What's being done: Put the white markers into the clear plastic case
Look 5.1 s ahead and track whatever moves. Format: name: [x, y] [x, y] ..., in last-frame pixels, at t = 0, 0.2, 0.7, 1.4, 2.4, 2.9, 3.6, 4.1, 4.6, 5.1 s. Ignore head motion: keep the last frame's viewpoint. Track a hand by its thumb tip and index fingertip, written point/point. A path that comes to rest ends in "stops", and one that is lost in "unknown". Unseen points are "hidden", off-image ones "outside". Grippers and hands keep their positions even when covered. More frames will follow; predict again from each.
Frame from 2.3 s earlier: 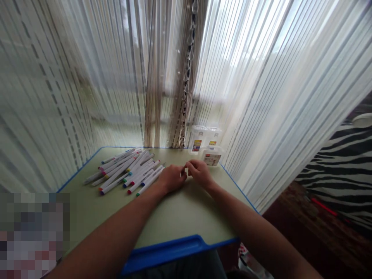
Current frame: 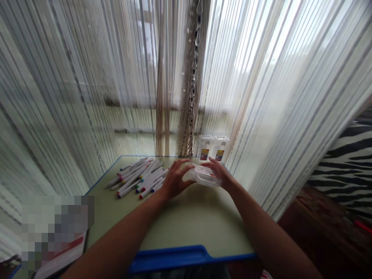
clear plastic hinged case with label: [203, 174] [196, 164] [192, 180] [193, 181] [191, 186] [192, 185] [193, 181] [190, 178] [189, 177] [188, 189]
left hand: [197, 180]/[195, 168] [190, 166]/[185, 163] [177, 168]/[179, 170] [179, 170]/[180, 173] [178, 170]/[178, 172] [177, 169]/[179, 172] [178, 168]/[180, 167] [177, 167]/[179, 165] [172, 166]/[176, 166] [172, 169]/[177, 170]
right hand: [208, 157]/[201, 168] [216, 153]/[199, 160] [201, 166]/[199, 169] [202, 167]/[200, 171] [200, 170]/[201, 171] [200, 168]/[197, 172] [201, 167]/[198, 168] [200, 167]/[198, 161] [193, 179]/[196, 164] [200, 178]/[186, 177]

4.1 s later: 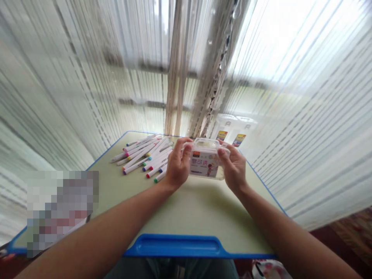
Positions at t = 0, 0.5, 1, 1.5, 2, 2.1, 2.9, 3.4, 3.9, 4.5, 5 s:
clear plastic hinged case with label: [205, 161] [208, 160] [205, 174] [205, 175] [204, 174] [205, 167] [211, 161] [206, 164] [201, 167] [204, 163] [209, 156]
left hand: [191, 147]/[193, 145] [186, 145]/[190, 146] [186, 148]/[191, 151] [186, 149]/[192, 151] [190, 147]/[193, 145] [193, 146]/[193, 145] [196, 149]/[200, 145] [190, 146]/[194, 150] [183, 149]/[189, 146] [179, 149]/[181, 145] [182, 144]/[184, 139]
right hand: [220, 150]/[217, 143] [212, 163]/[216, 146] [222, 164]/[202, 160] [217, 162]/[197, 163] [211, 169]/[191, 160] [209, 161]/[198, 153] [222, 146]/[218, 139] [226, 149]/[212, 149] [217, 153]/[205, 156] [226, 144]/[220, 146] [239, 140]/[236, 142]

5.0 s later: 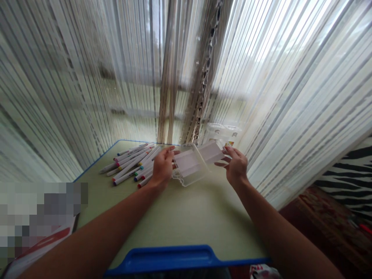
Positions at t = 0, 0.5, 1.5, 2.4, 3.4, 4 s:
clear plastic hinged case with label: [199, 163] [196, 163] [201, 177] [204, 197] stops
left hand: [174, 152]/[176, 148] [171, 150]/[172, 144] [181, 153]/[182, 150] [186, 164]/[185, 174] [188, 168]/[184, 176] [188, 169]/[183, 175]
right hand: [227, 147]/[224, 149] [220, 152]/[218, 154] [214, 152]/[214, 162] [209, 158]/[214, 174] [222, 145]/[218, 162] [222, 147]/[217, 163]

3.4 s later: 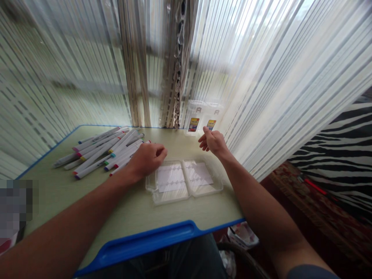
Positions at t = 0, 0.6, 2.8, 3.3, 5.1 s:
left hand: [168, 152]/[164, 160] [168, 152]/[163, 160] [163, 146]/[161, 151] [159, 144]/[152, 155] [142, 140]/[135, 132]

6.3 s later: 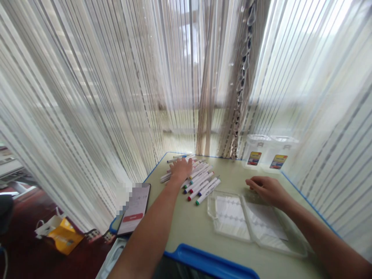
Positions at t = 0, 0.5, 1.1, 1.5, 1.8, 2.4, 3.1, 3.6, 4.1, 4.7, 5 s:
white marker: hidden hidden [208, 145] [235, 173] [238, 179] [244, 182] [237, 179] stops
left hand: [191, 159]/[184, 161] [185, 153]/[183, 149] [202, 150]/[201, 148] [232, 176]/[229, 173] [230, 179]/[233, 182] [242, 190]/[245, 197] [233, 178]/[233, 174] [234, 179]/[237, 176] [233, 179]/[237, 180] [234, 182]/[235, 175] [229, 176]/[234, 179]
right hand: [246, 181]/[251, 192] [246, 179]/[251, 190] [248, 177]/[253, 187] [241, 167]/[241, 176] [247, 176]/[246, 179] [244, 181]/[241, 185] [243, 183]/[240, 189] [251, 175]/[254, 180] [251, 176]/[254, 182] [251, 175]/[251, 183] [251, 176]/[251, 182]

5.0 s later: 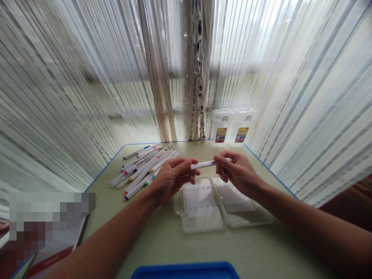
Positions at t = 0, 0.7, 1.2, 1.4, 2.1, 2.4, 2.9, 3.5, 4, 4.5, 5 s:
left hand: [192, 163]/[198, 164] [194, 167]/[199, 163] [194, 169]/[198, 161] [193, 169]/[198, 161] [193, 169]/[198, 164] [193, 168]/[198, 164] [191, 163]/[196, 169] [194, 171]/[197, 162] [190, 160]/[193, 159] [192, 165]/[194, 160] [194, 174]/[196, 161]

